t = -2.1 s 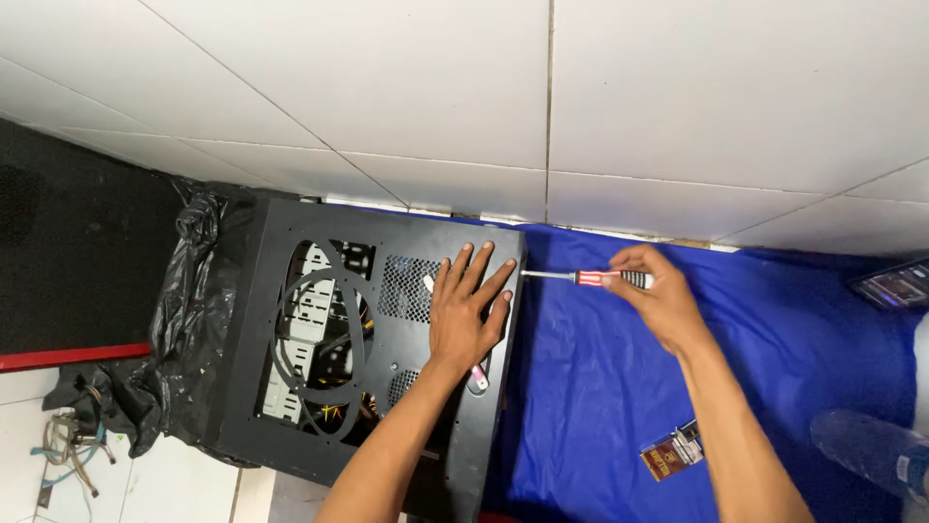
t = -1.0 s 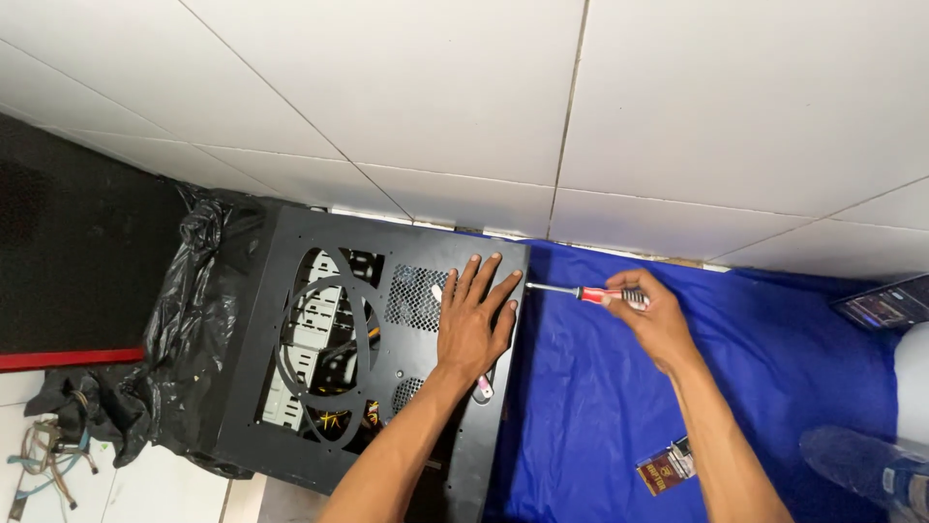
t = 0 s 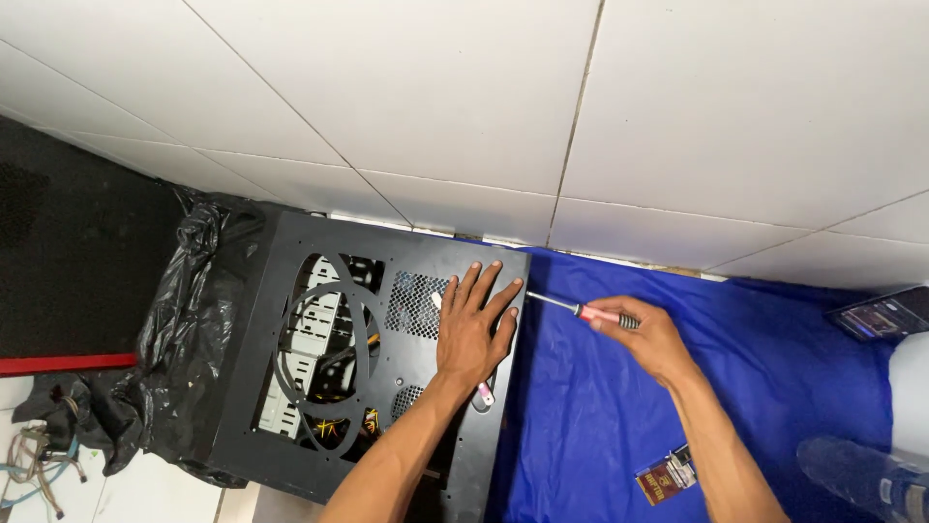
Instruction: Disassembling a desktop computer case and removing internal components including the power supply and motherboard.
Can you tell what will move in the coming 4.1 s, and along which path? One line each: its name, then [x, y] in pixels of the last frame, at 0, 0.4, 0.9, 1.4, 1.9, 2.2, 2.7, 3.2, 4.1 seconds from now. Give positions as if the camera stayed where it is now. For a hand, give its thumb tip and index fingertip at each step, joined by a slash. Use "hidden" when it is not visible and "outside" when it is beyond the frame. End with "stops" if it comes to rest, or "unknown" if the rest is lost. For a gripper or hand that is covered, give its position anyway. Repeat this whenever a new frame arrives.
screwdriver with red and white striped handle: [585, 311] [603, 299] [569, 287] [566, 285] [580, 307] [595, 413] [612, 452] outside [557, 520]
left hand: [514, 310]/[522, 282] [513, 308]/[521, 281] [513, 310]/[521, 282] [514, 308]/[522, 282] [515, 312]/[523, 285] [513, 314]/[521, 286] [488, 342]/[502, 302] outside/[448, 517] [464, 492]/[451, 468]
right hand: [587, 322]/[587, 303] [602, 317]/[604, 300] [530, 296]/[533, 290] [528, 299]/[531, 285] [546, 316]/[548, 309] [578, 424]/[581, 416] [599, 474]/[616, 443] outside outside/[562, 512]

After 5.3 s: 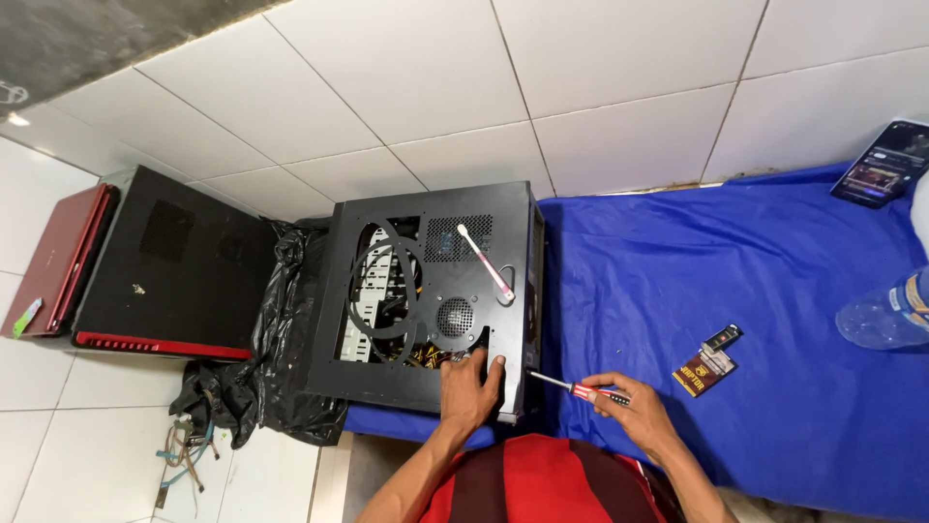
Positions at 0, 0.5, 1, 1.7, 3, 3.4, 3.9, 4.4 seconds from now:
screwdriver with red and white striped handle: [581, 389] [577, 385] [576, 377] [573, 366] [579, 372] [578, 369] [585, 363] [606, 357]
left hand: [500, 359]/[484, 375] [499, 361]/[485, 373] [498, 359]/[486, 372] [497, 356]/[485, 373] [496, 352]/[484, 375] [496, 352]/[483, 373] [494, 350]/[484, 366] [437, 355]/[434, 356]
right hand: [590, 397]/[582, 384] [591, 378]/[584, 380] [584, 371]/[585, 376] [578, 381]/[583, 370] [594, 363]/[593, 374] [597, 361]/[596, 362] [598, 375]/[606, 363] [620, 375]/[614, 363]

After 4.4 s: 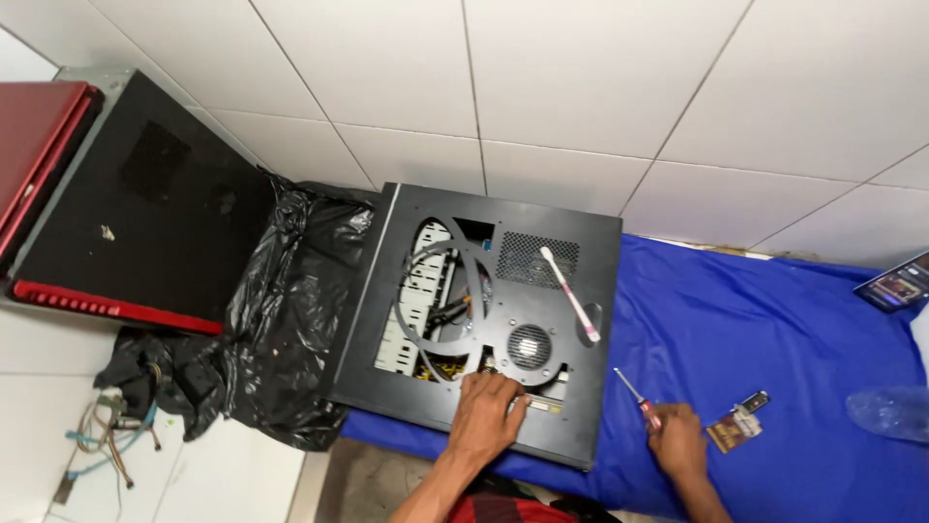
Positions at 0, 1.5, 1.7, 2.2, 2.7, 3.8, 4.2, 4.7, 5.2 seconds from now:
black vented case side panel: [486, 317] [467, 298] [405, 296] [239, 213] [201, 217] [191, 231] stops
pink and white toothbrush: [570, 293] [643, 275] [552, 249] [99, 127] [92, 143] [572, 369] [604, 338] [722, 300] [730, 280]
desktop computer case: [476, 323] [476, 323] [476, 323] [476, 323] [476, 323] [476, 323] [473, 312] [473, 306] [473, 300]
left hand: [527, 398]/[520, 397] [477, 387]/[446, 408] [373, 405]/[343, 421] [93, 342]/[105, 325] [88, 308]/[108, 294] [316, 344]/[317, 332] [374, 307]/[352, 290] unknown
right hand: [655, 427]/[649, 413] [600, 291]/[600, 294] [495, 279]/[499, 274] [45, 180]/[79, 192] [54, 177]/[90, 177] [544, 371]/[556, 365] [590, 338]/[599, 348] [713, 306]/[726, 286] [722, 283]/[728, 261]

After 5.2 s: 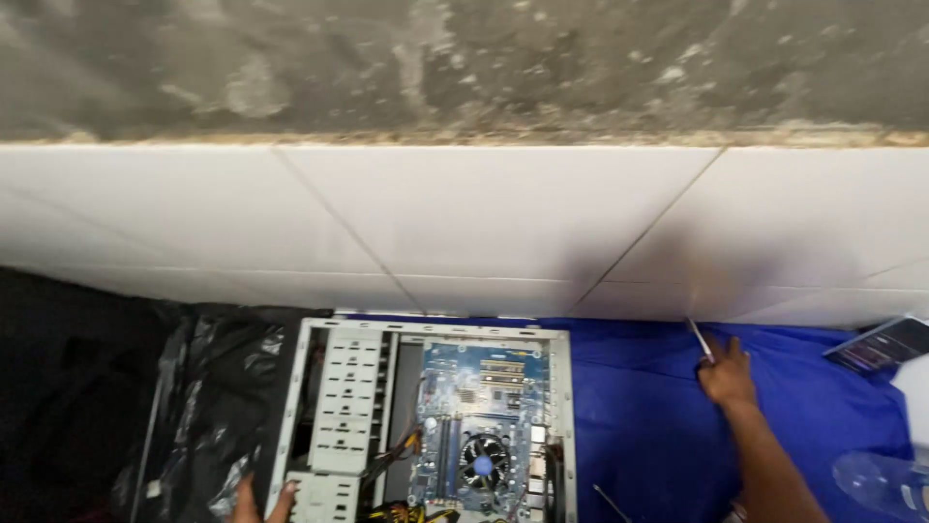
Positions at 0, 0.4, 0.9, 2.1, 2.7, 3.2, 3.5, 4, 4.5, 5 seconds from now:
pink and white toothbrush: [708, 353] [819, 432] [761, 437] outside outside outside outside outside outside outside
clear plastic water bottle: [891, 488] [825, 465] [758, 442] outside outside hidden hidden hidden hidden hidden
right hand: [700, 359]/[703, 333] [817, 428]/[841, 402] [748, 460]/[773, 420] outside outside outside outside outside outside outside

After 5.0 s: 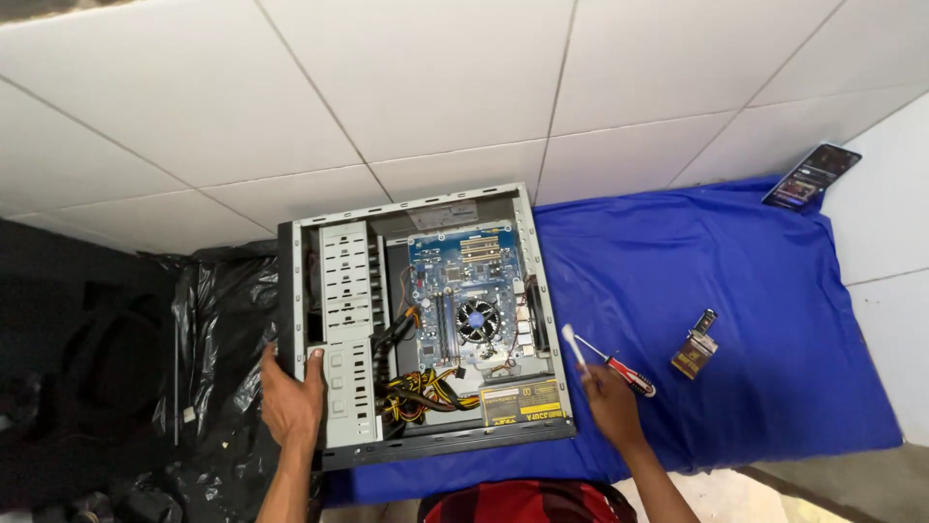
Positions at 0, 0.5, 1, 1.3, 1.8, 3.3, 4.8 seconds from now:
pink and white toothbrush: [584, 366] [606, 403] stops
left hand: [317, 352]/[268, 346] [548, 383]/[539, 367] [554, 394]/[530, 371] [558, 390]/[531, 369] [558, 390]/[533, 370] [552, 395]/[530, 370] [550, 398]/[556, 373]
right hand: [585, 373]/[579, 366] [633, 375]/[633, 358] [637, 380]/[635, 363] [646, 391]/[640, 375] [648, 389]/[640, 369] [648, 348]/[649, 362] [641, 368]/[644, 356]

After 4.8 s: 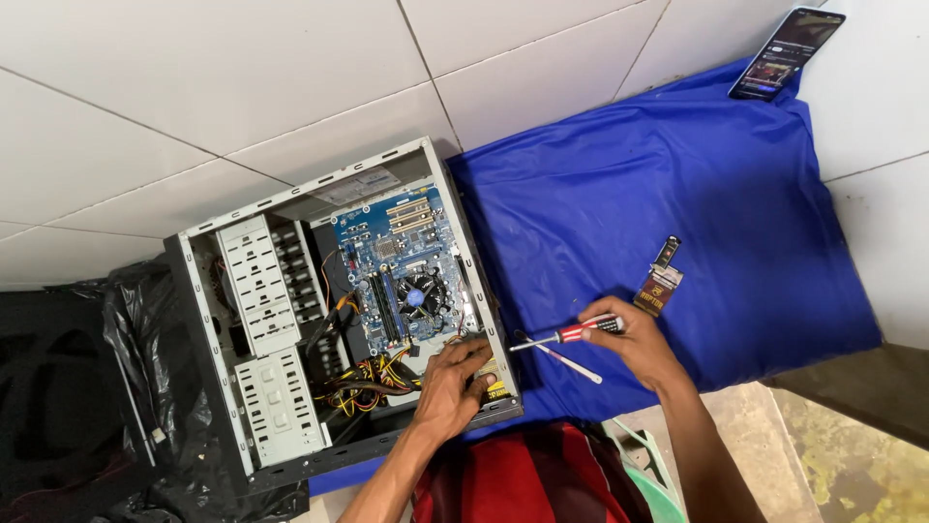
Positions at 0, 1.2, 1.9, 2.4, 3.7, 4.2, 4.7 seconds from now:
left hand: [489, 379]/[494, 351] [493, 378]/[495, 350] [491, 378]/[496, 347] [492, 378]/[498, 345] [461, 378]/[426, 366] [459, 380]/[426, 367] [452, 381]/[425, 361]
right hand: [581, 334]/[583, 319] [515, 355]/[509, 351] [513, 357]/[506, 345] [515, 349]/[508, 346] [509, 353]/[506, 348] [531, 333]/[527, 327] [547, 330]/[535, 324]

